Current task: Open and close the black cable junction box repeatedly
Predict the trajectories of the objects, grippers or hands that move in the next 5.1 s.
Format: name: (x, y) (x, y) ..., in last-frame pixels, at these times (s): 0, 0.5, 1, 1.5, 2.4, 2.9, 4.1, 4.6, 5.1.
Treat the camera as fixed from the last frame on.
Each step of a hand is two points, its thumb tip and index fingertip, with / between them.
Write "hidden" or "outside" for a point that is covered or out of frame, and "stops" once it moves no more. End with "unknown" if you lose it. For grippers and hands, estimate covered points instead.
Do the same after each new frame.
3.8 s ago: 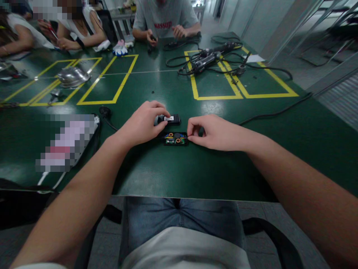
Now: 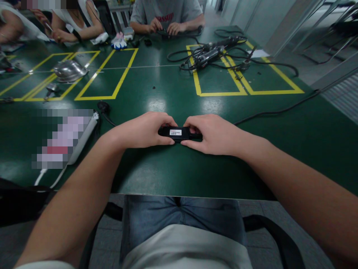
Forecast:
black junction box cover with white label: (177, 133) (177, 133) (177, 133) (177, 133) (170, 115) (172, 116) (172, 116) (172, 116) (175, 116)
left hand: (172, 142)/(175, 133) (173, 141)/(175, 133) (172, 142)/(175, 133) (173, 141)/(175, 134) (169, 122)/(171, 113) (169, 130)/(163, 129) (163, 135)/(160, 134) (168, 120)/(171, 116) (172, 125)/(177, 112)
right hand: (182, 143)/(185, 136) (182, 143)/(185, 135) (182, 143)/(184, 135) (182, 143)/(184, 135) (184, 136)/(183, 120) (187, 137)/(188, 136) (189, 136)/(191, 137) (189, 136)/(190, 136) (188, 139)/(189, 121)

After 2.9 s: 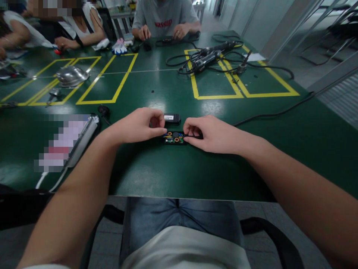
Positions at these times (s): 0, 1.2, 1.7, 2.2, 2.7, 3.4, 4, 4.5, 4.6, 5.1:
black junction box cover with white label: (171, 119) (171, 119) (170, 119) (173, 118) (176, 134) stops
left hand: (167, 132)/(161, 131) (162, 138)/(159, 137) (166, 123)/(169, 118) (170, 127)/(175, 115) (171, 142)/(175, 134) stops
right hand: (186, 139)/(187, 138) (187, 138)/(189, 139) (188, 138)/(188, 138) (186, 141)/(187, 123) (182, 144)/(184, 136) (182, 145)/(185, 135) (181, 145)/(183, 136) (181, 145)/(181, 135) stops

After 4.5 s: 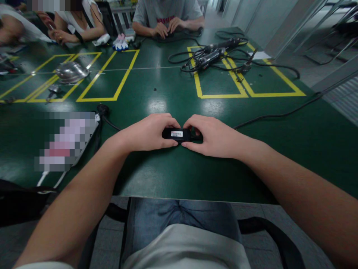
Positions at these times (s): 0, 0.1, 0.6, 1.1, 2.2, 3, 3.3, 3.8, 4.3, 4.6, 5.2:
black junction box cover with white label: (178, 134) (179, 134) (178, 134) (179, 135) (171, 119) (171, 119) (171, 119) (170, 120) (180, 134) stops
left hand: (174, 143)/(180, 135) (174, 143)/(180, 134) (174, 142)/(179, 134) (175, 142)/(180, 133) (174, 135)/(168, 132) (163, 137)/(163, 137) (161, 138)/(159, 138) (167, 124)/(175, 117) (178, 143)/(188, 132) (176, 143)/(184, 133) (177, 142)/(184, 133)
right hand: (183, 145)/(183, 135) (183, 145)/(183, 135) (182, 144)/(182, 135) (181, 144)/(181, 135) (189, 139)/(191, 138) (190, 139)/(190, 140) (190, 139)/(191, 139) (188, 138)/(192, 137) (199, 142)/(193, 130) (186, 147)/(187, 134) (185, 145)/(188, 135)

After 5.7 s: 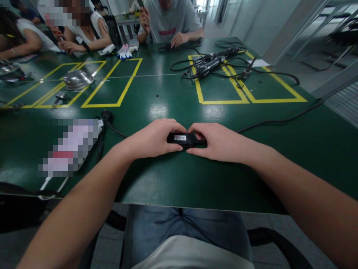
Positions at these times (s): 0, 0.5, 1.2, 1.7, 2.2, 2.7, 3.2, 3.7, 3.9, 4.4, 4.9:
black junction box cover with white label: (182, 139) (169, 123) (171, 123) (171, 123) (171, 123) (170, 122) (182, 139) (181, 139) (181, 139) (181, 134) (172, 123)
left hand: (179, 147)/(186, 137) (166, 130)/(172, 118) (169, 143)/(166, 142) (165, 141)/(166, 142) (164, 140)/(165, 142) (168, 127)/(173, 117) (180, 147)/(187, 138) (182, 147)/(186, 140) (181, 149)/(185, 139) (185, 141)/(184, 137) (173, 127)/(174, 120)
right hand: (188, 152)/(190, 141) (187, 147)/(190, 137) (188, 143)/(192, 143) (191, 141)/(193, 142) (192, 143)/(195, 144) (191, 143)/(195, 142) (186, 150)/(191, 139) (186, 148)/(190, 141) (186, 149)/(190, 141) (184, 149)/(184, 133) (186, 144)/(185, 131)

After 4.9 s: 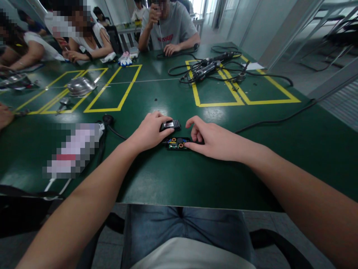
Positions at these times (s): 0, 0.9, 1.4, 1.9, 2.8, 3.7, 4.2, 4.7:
black junction box cover with white label: (171, 125) (172, 126) (172, 126) (172, 126) (172, 126) (170, 127) (182, 138) (182, 142)
left hand: (172, 129)/(173, 122) (170, 144)/(166, 146) (165, 144)/(164, 145) (166, 143)/(166, 145) (167, 143)/(166, 145) (169, 130)/(174, 123) (181, 148)/(186, 139) (180, 150)/(186, 139)
right hand: (185, 145)/(184, 132) (186, 144)/(190, 144) (192, 143)/(195, 145) (191, 143)/(189, 145) (189, 142)/(189, 146) (190, 143)/(189, 141) (184, 150)/(187, 141) (185, 152)/(188, 141)

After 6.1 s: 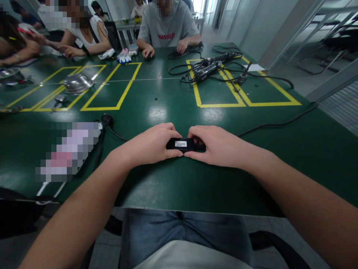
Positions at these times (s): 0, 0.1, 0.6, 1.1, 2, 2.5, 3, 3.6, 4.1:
black junction box cover with white label: (182, 144) (182, 143) (182, 144) (182, 144) (182, 144) (182, 143) (182, 143) (182, 143) (180, 135)
left hand: (179, 154)/(182, 144) (180, 154)/(182, 144) (180, 155)/(181, 144) (180, 154)/(182, 145) (182, 152)/(182, 146) (181, 150)/(181, 144) (181, 150)/(181, 144) (179, 151)/(180, 143) (178, 142)/(178, 134)
right hand: (187, 153)/(191, 146) (187, 154)/(191, 146) (187, 153)/(192, 146) (187, 154)/(192, 147) (185, 154)/(186, 145) (184, 155)/(182, 139) (185, 154)/(181, 138) (184, 153)/(181, 136) (184, 154)/(180, 132)

